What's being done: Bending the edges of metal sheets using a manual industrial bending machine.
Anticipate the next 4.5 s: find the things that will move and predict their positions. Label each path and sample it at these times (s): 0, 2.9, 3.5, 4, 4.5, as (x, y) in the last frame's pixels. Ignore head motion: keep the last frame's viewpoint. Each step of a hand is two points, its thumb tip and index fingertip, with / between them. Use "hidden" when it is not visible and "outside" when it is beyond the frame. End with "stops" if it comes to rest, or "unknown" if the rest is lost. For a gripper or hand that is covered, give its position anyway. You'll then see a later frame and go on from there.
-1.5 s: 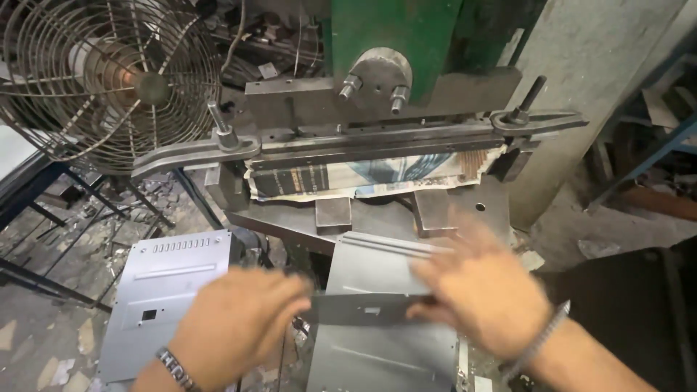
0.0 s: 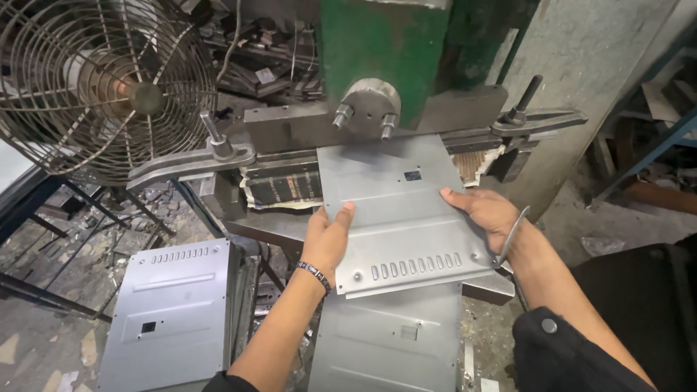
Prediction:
grey vented metal sheet: (401, 212) (385, 350) stops
grey vented metal sheet: (171, 314) (311, 282) (391, 220) (394, 219) (396, 224)
left hand: (349, 206)/(352, 207) (245, 326)/(252, 309) (350, 231)/(355, 230) (351, 230)/(355, 226) (359, 283)/(358, 265)
right hand: (443, 195)/(437, 207) (451, 327)/(421, 323) (450, 219)/(445, 227) (450, 218)/(446, 224) (457, 211)/(481, 187)

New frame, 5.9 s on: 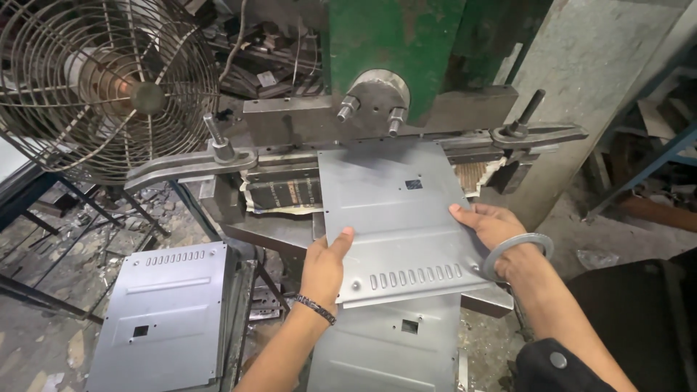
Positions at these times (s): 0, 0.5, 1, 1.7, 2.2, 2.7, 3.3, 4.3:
grey vented metal sheet: (399, 218) (395, 224) (385, 311) (365, 352) stops
grey vented metal sheet: (162, 319) (162, 319) (162, 319) (162, 319) (166, 348) (230, 311) (387, 223) (391, 222)
left hand: (348, 230)/(360, 231) (347, 232)/(355, 233) (331, 326)/(299, 285) (250, 266)/(254, 268) (162, 354)/(112, 361) unknown
right hand: (454, 207)/(451, 215) (454, 213)/(456, 218) (449, 338)/(478, 312) (460, 359)/(484, 351) (528, 374)/(540, 372) (465, 318)/(462, 307) (444, 213)/(445, 216) (445, 215)/(450, 216)

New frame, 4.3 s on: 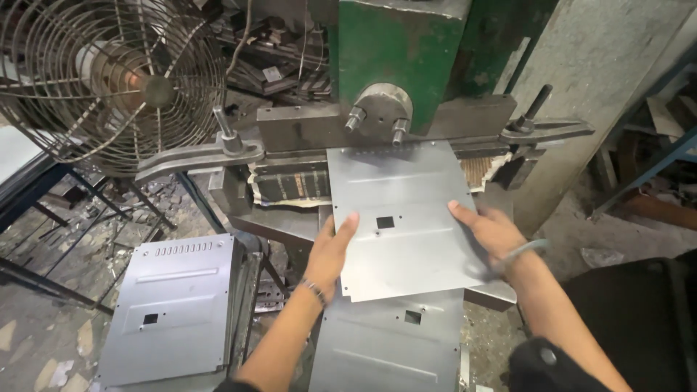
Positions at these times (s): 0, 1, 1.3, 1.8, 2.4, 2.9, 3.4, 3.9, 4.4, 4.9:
grey vented metal sheet: (403, 216) (395, 281) (398, 219) (400, 217) (399, 215) (398, 218) (398, 214) (397, 223) (388, 343) (394, 323)
left hand: (353, 219)/(354, 222) (329, 311)/(318, 299) (353, 235)/(362, 231) (355, 232)/(362, 228) (354, 230)/(361, 228) (353, 229)/(360, 224) (353, 226)/(362, 224) (344, 244)/(342, 229) (341, 337)/(316, 318) (344, 306)/(313, 289)
right hand: (452, 211)/(457, 212) (465, 273)/(460, 276) (474, 216)/(469, 219) (470, 213)/(467, 217) (468, 209)/(467, 214) (469, 208)/(465, 213) (468, 204)/(466, 212) (466, 226)/(461, 229) (424, 357)/(459, 339) (430, 327)/(458, 317)

